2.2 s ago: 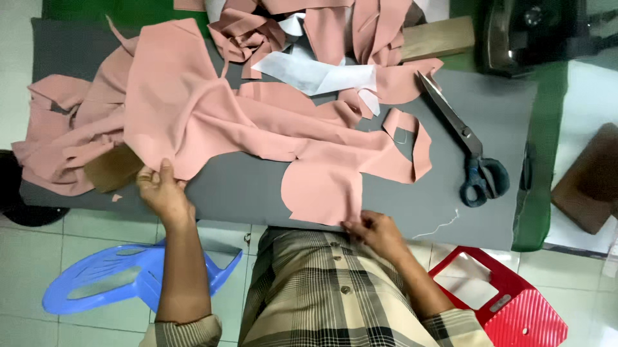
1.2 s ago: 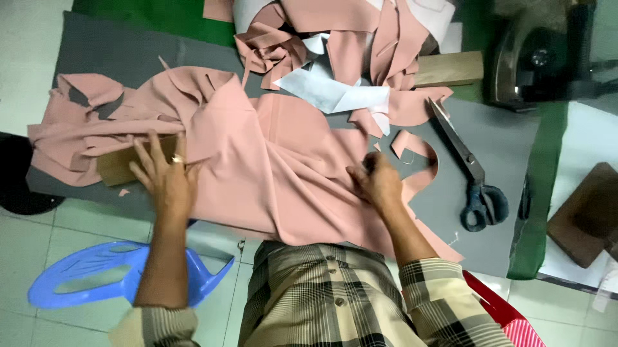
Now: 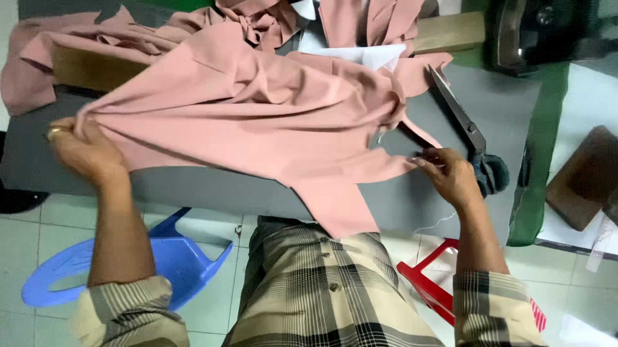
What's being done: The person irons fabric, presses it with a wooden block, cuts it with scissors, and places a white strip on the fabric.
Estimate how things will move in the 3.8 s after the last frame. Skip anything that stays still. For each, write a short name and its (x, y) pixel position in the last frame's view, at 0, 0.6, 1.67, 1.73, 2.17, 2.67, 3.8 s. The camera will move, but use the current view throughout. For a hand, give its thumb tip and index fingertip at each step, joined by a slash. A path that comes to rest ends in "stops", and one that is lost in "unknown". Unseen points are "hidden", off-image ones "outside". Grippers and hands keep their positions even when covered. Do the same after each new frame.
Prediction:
large pink fabric piece: (256, 116) (254, 114) (227, 148) (228, 148) (223, 146) (306, 140) (314, 148)
left hand: (86, 124)/(83, 127) (301, 187)/(293, 188) (191, 212)/(195, 195) (163, 200)/(167, 192) (206, 205)/(209, 205) (254, 199)/(245, 211) (313, 108)/(292, 115)
right hand: (421, 160)/(426, 152) (370, 168)/(382, 148) (331, 207)/(341, 205) (333, 211)/(333, 208) (299, 128)/(311, 121) (484, 164)/(468, 168) (469, 183)/(471, 182)

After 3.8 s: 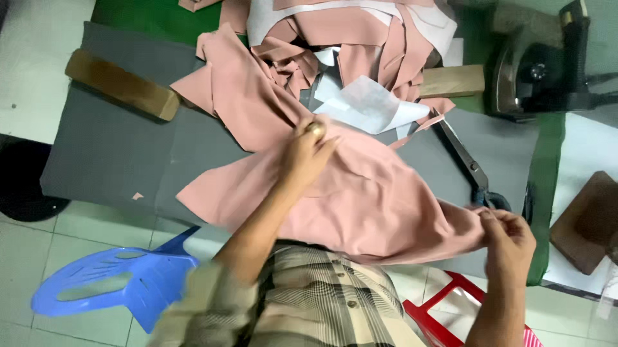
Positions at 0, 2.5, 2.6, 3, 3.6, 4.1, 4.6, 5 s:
large pink fabric piece: (333, 178) (153, 153) (160, 154) (211, 160) (265, 140) (277, 142) (279, 145) (282, 140)
white tapered strip: (372, 108) (388, 160) (399, 139) (463, 91) stops
left hand: (335, 143)/(316, 149) (85, 224)/(57, 194) unknown
right hand: (478, 217)/(480, 217) (396, 155)/(400, 138) (418, 136)/(421, 140) (342, 195)/(362, 168) (438, 156)/(398, 159) (410, 225)/(411, 226) (480, 211)/(476, 207) (428, 219)/(444, 216)

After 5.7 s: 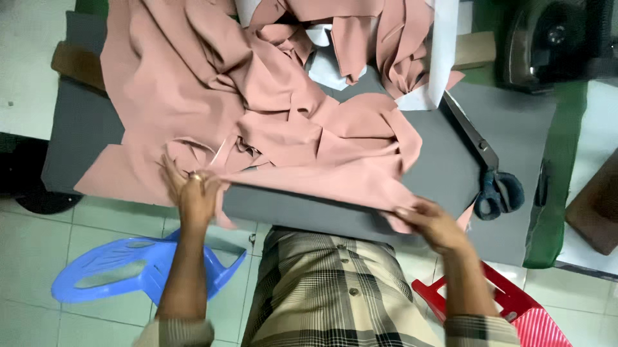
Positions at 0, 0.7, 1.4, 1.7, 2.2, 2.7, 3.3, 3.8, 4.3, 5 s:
large pink fabric piece: (266, 116) (347, 45) (342, 120) (342, 124) (342, 119) (344, 122) (341, 114) stops
white tapered strip: (442, 56) (442, 56) (442, 56) (442, 56) (442, 56) (465, 48) (342, 198) (336, 190) (313, 189) (308, 190)
left hand: (228, 180)/(218, 177) outside (211, 164)/(195, 146) (191, 180)/(180, 163) (333, 192)/(325, 188) (303, 191)/(300, 184) (328, 229)/(328, 218) (290, 181)/(290, 165) (237, 182)/(235, 171) (232, 182)/(225, 171)
right hand: (391, 207)/(391, 209) (486, 115)/(486, 115) (409, 189)/(420, 195) (412, 204)/(426, 214) (392, 145)/(399, 138) (471, 76)/(484, 76) (377, 160)/(379, 148) (390, 200)/(402, 189) (370, 194)/(380, 196) (372, 189)/(381, 192)

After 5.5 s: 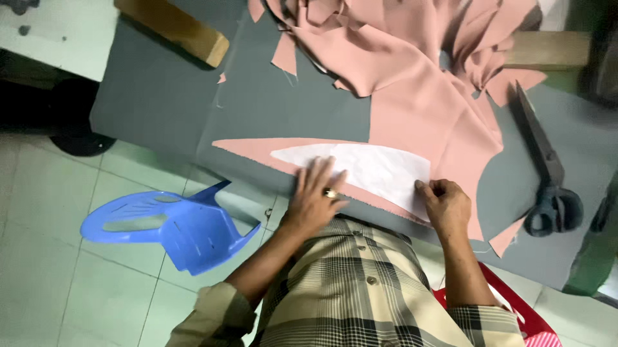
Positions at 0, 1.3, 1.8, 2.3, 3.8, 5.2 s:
white tapered strip: (365, 171) (364, 171) (365, 171) (370, 169) (397, 178) (379, 178)
left hand: (348, 198)/(346, 169) (363, 181)/(366, 166) (369, 179)/(366, 162) (312, 159)/(307, 152) (340, 171)/(347, 165) (410, 193)/(412, 160)
right hand: (418, 185)/(429, 190) (416, 185)/(427, 190) (432, 174)/(438, 170) (423, 165)/(430, 162) (456, 204)/(464, 213) (507, 169)/(504, 158)

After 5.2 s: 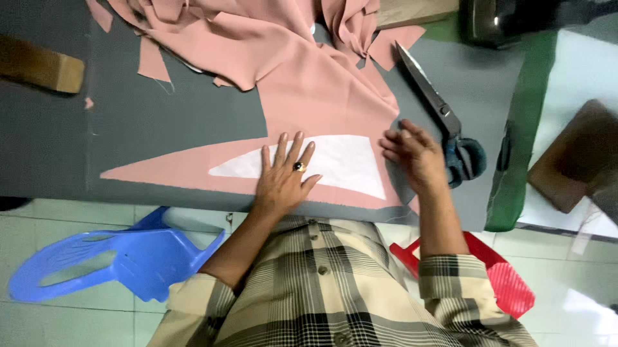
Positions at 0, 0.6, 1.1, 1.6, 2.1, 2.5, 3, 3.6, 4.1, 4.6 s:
black steam iron: (512, 19) (512, 19) (521, 73) (353, 178) (337, 158) (333, 168) (294, 156) (341, 185) (370, 202) (358, 196)
left hand: (320, 177)/(314, 144) (322, 177)/(315, 145) (338, 175)/(334, 175) (291, 186)/(276, 156) (286, 190)/(267, 158) (280, 187)/(260, 156) (298, 205)/(287, 187) (395, 239)/(385, 213) (332, 215)/(313, 200) (317, 188)/(293, 162)

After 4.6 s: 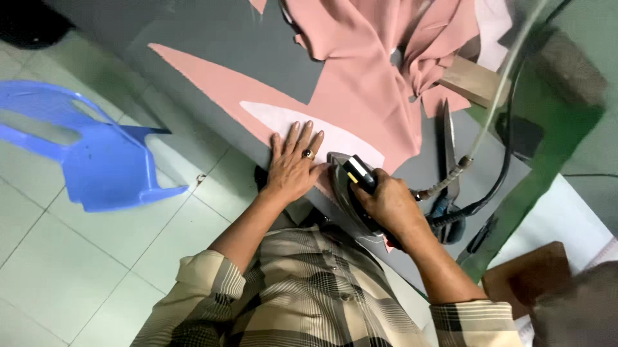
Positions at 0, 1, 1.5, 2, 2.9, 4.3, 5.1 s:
black steam iron: (359, 191) (366, 161) (364, 157) (366, 154) (366, 155) (322, 147) (270, 120)
left hand: (328, 166)/(322, 134) (328, 162)/(326, 130) (328, 161)/(326, 130) (365, 186)/(357, 170) (359, 183)/(349, 176) (266, 131)/(243, 97) (235, 125)/(219, 95)
right hand: (358, 191)/(370, 183) (365, 156)/(377, 155) (356, 142)/(374, 148) (354, 130)/(372, 148) (351, 128)/(371, 146) (310, 145)/(326, 138) (258, 117)/(276, 109)

